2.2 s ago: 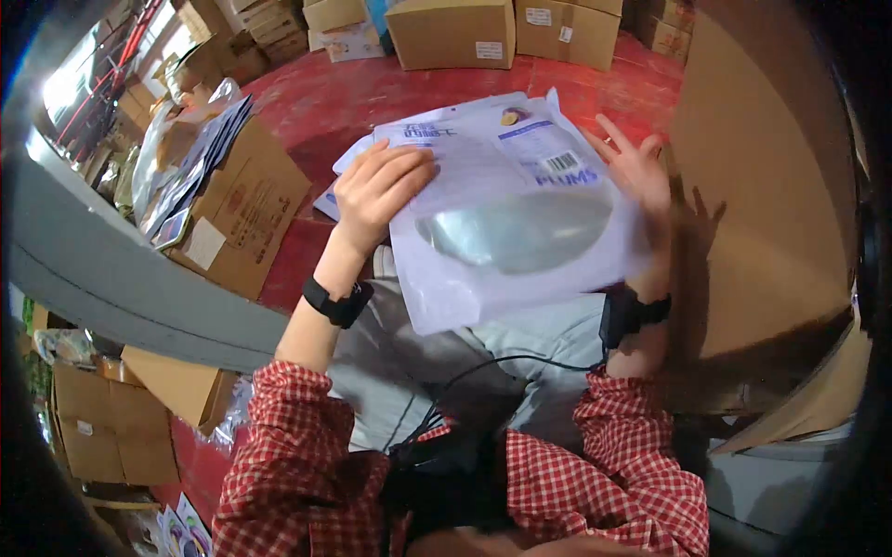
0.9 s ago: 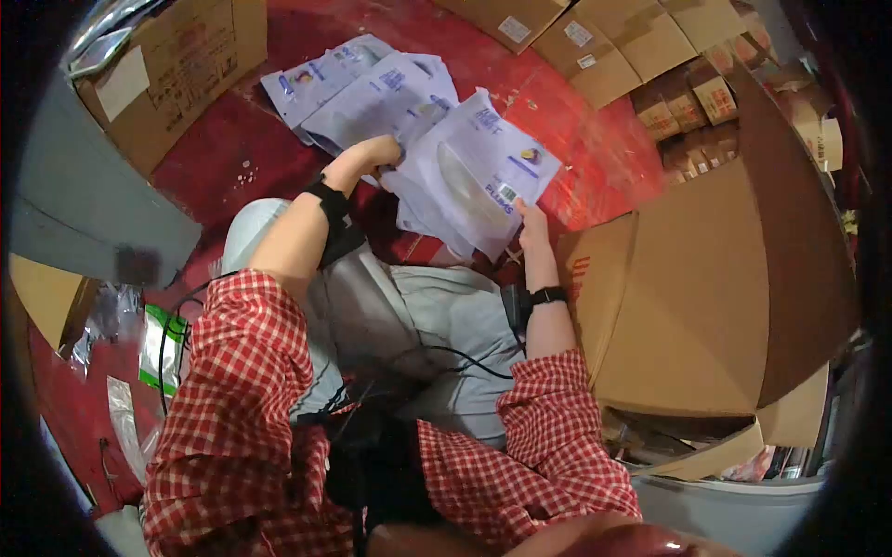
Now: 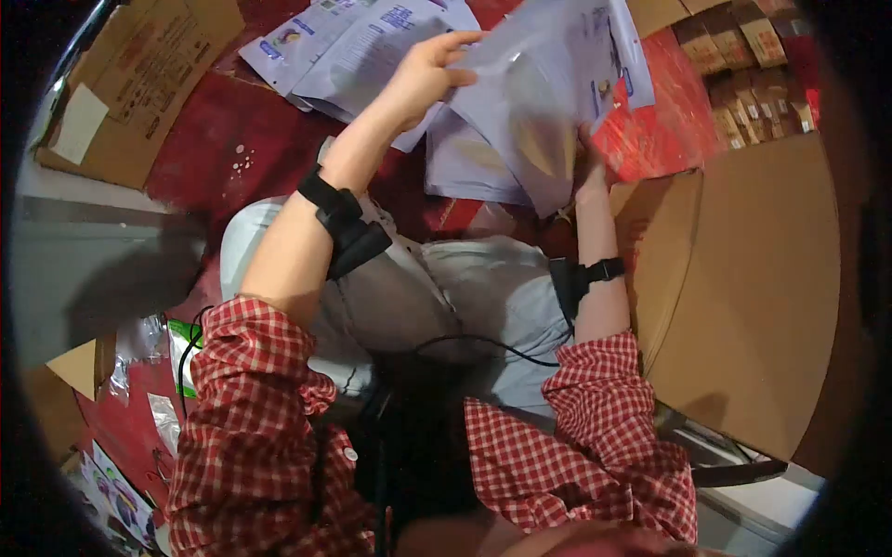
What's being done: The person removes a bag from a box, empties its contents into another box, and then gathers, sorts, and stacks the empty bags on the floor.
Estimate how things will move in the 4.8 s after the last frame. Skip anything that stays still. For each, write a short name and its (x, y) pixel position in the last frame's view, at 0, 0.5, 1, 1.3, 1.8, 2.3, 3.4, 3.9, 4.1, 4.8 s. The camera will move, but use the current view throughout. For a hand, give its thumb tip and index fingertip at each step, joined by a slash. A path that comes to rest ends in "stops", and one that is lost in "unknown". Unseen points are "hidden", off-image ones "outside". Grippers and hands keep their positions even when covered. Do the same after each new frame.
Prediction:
lavender plum bag: (592, 70) (504, 110) (505, 126) (505, 126) hidden hidden hidden hidden hidden hidden
lavender plum bag: (374, 58) (392, 64) (395, 56) (512, 6) (526, 114) (509, 117) hidden hidden hidden hidden
lavender plum bag: (293, 42) (293, 42) (293, 42) (293, 42) (352, 24) (354, 23) (641, 69) (601, 90) (494, 120) (496, 121)
left hand: (476, 78)/(486, 38) (372, 71)/(355, 64) (350, 52)/(330, 62) outside (329, 39)/(303, 48) (304, 44)/(301, 48) (640, 20)/outside (529, 80)/(525, 58) (420, 64)/(408, 59) (357, 70)/(340, 41)
right hand: (572, 129)/(556, 125) (508, 154)/(535, 116) (484, 198)/(471, 162) (497, 146)/(498, 115) (566, 177)/(587, 135) (537, 158)/(563, 148) (650, 113)/(639, 111) (558, 91)/(566, 76) (484, 172)/(494, 137) unknown

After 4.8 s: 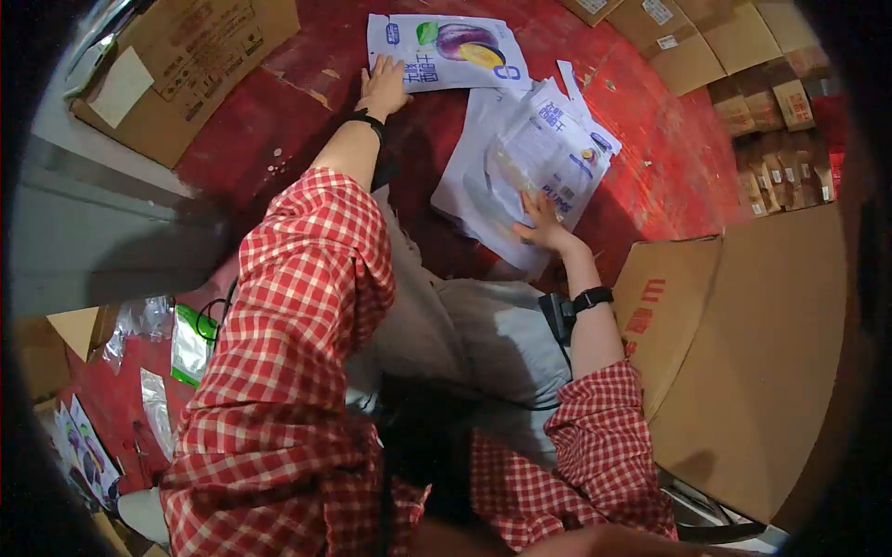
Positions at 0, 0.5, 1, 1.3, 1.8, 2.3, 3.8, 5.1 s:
lavender plum bag: (446, 53) (445, 49) (494, 31) (496, 73) (629, 162) (580, 162) (559, 164) hidden
left hand: (409, 93)/(397, 61) (415, 84)/(414, 84) (446, 28)/(452, 23) (571, 40)/(577, 27) (622, 114)/(621, 72) (517, 170)/(509, 168) outside unknown

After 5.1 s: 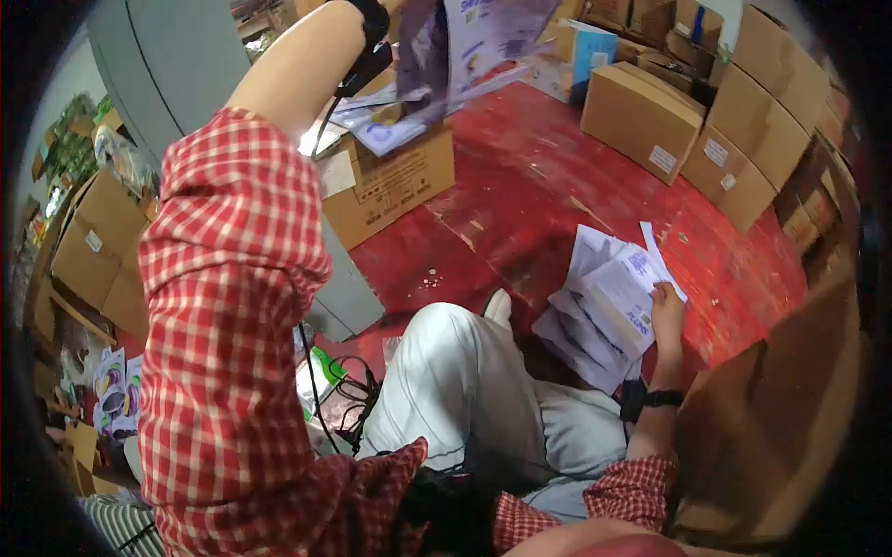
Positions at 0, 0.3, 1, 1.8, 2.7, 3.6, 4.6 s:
bunch of lavender plum bags: hidden (596, 108) (485, 249) stops

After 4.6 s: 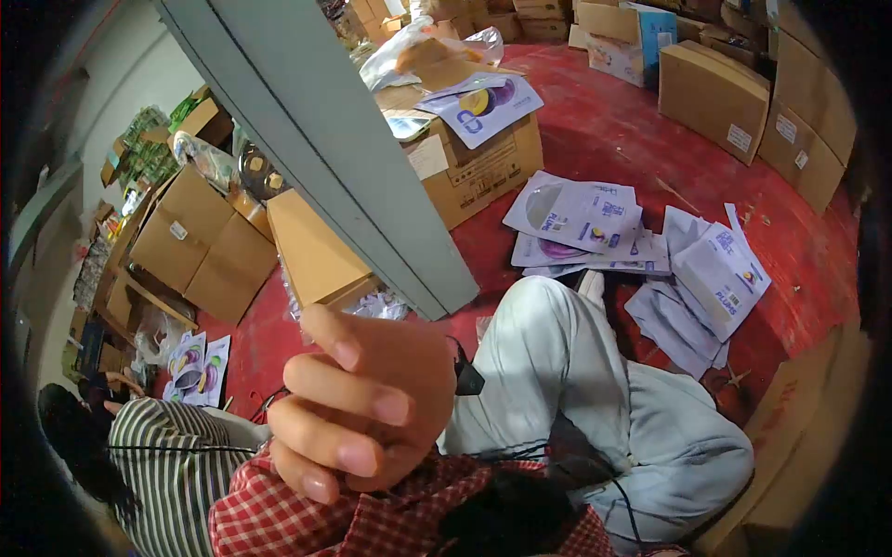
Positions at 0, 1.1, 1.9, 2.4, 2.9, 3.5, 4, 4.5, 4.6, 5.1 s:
bunch of lavender plum bags: (578, 226) (578, 226) (578, 226) (578, 226) (576, 227) (588, 224) (586, 230) (590, 226) (590, 226) (603, 224)
left hand: (358, 474)/(320, 483) (515, 285)/(511, 232) (466, 291)/(430, 209) (502, 207)/(491, 208) (509, 222)/(498, 220) (518, 211)/(506, 211) (530, 248)/(526, 252) (540, 215)/(537, 223) (546, 215)/(541, 222) (550, 228)/(556, 221)
right hand: (540, 438)/(544, 429) (641, 477)/(651, 465) unknown

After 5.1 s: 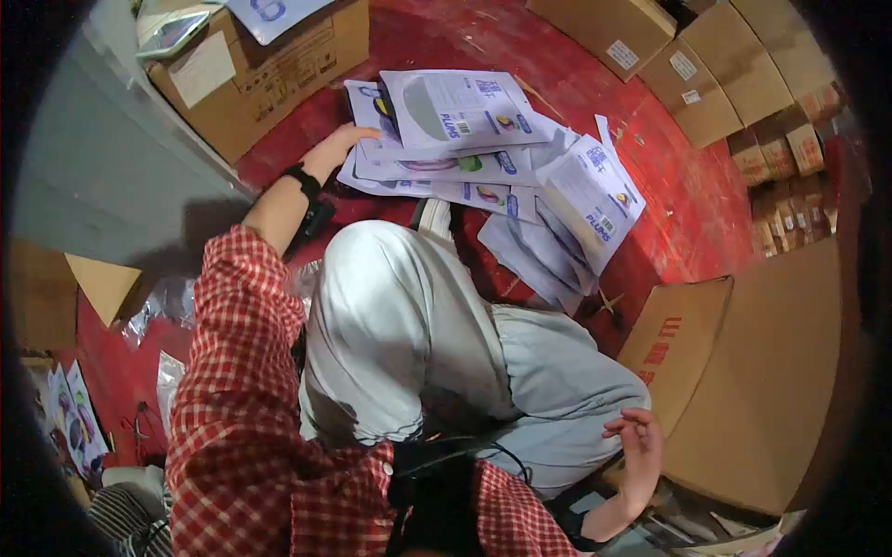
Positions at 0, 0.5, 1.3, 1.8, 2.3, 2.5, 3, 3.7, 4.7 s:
bunch of lavender plum bags: (449, 132) (461, 106) (625, 175) (620, 220) (560, 210) (556, 204) (563, 197) (613, 174) (635, 181)
left hand: (378, 142)/(386, 131) (364, 140)/(366, 131) (564, 214)/(574, 177) (582, 262)/(588, 245) (581, 182)/(585, 194) (516, 161)/(503, 154) (547, 191)/(540, 179) (578, 154)/(575, 131) (621, 118)/(616, 99)
right hand: (623, 426)/(625, 414) (607, 440)/(612, 424) (663, 350)/(668, 309) (689, 340)/(678, 309) (610, 261)/(617, 254) (615, 253)/(623, 257) (606, 228)/(603, 230) (656, 241)/(669, 218) (706, 237)/(735, 223)

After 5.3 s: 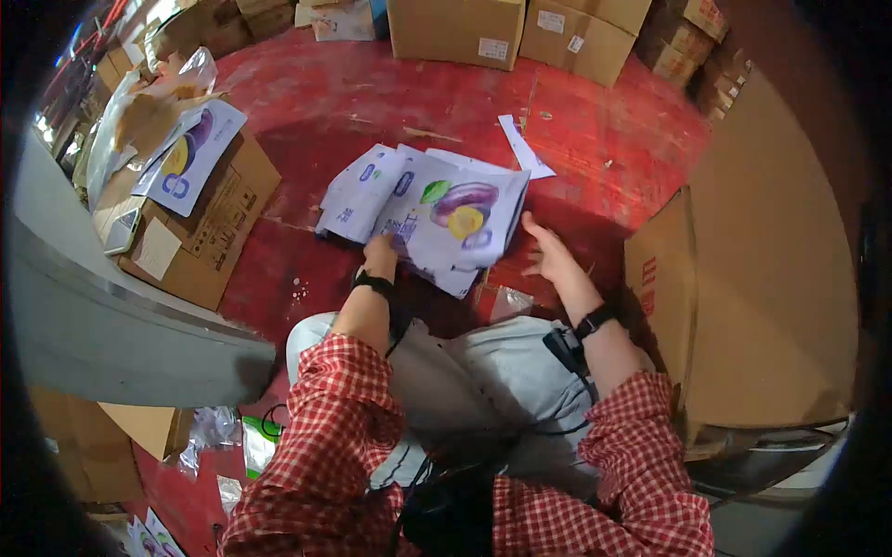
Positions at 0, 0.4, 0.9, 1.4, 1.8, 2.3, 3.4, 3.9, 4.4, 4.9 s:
bunch of lavender plum bags: (429, 212) (430, 207) (429, 205) (427, 199) (431, 200) (432, 164) (468, 209) (489, 186) (444, 224) (442, 223)
cut-off lavender bag strip: (523, 148) (523, 148) (523, 148) (523, 148) (524, 148) (573, 123) (534, 315) (573, 186) (574, 198) (537, 262)
left hand: (387, 243)/(391, 236) (390, 241)/(390, 229) (385, 220)/(379, 219) (387, 222)/(376, 213) (393, 218)/(379, 215) (396, 168)/(377, 157) (427, 178)/(412, 156) (408, 175)/(404, 158) (398, 244)/(396, 245) (407, 243)/(403, 240)
right hand: (528, 212)/(539, 226) (526, 189)/(542, 183) (531, 182)/(545, 180) (536, 191)/(542, 191) (538, 185)/(541, 184) (578, 143)/(582, 146) (574, 285)/(549, 271) (653, 194)/(643, 173) (632, 215)/(631, 196) (523, 313)/(518, 274)

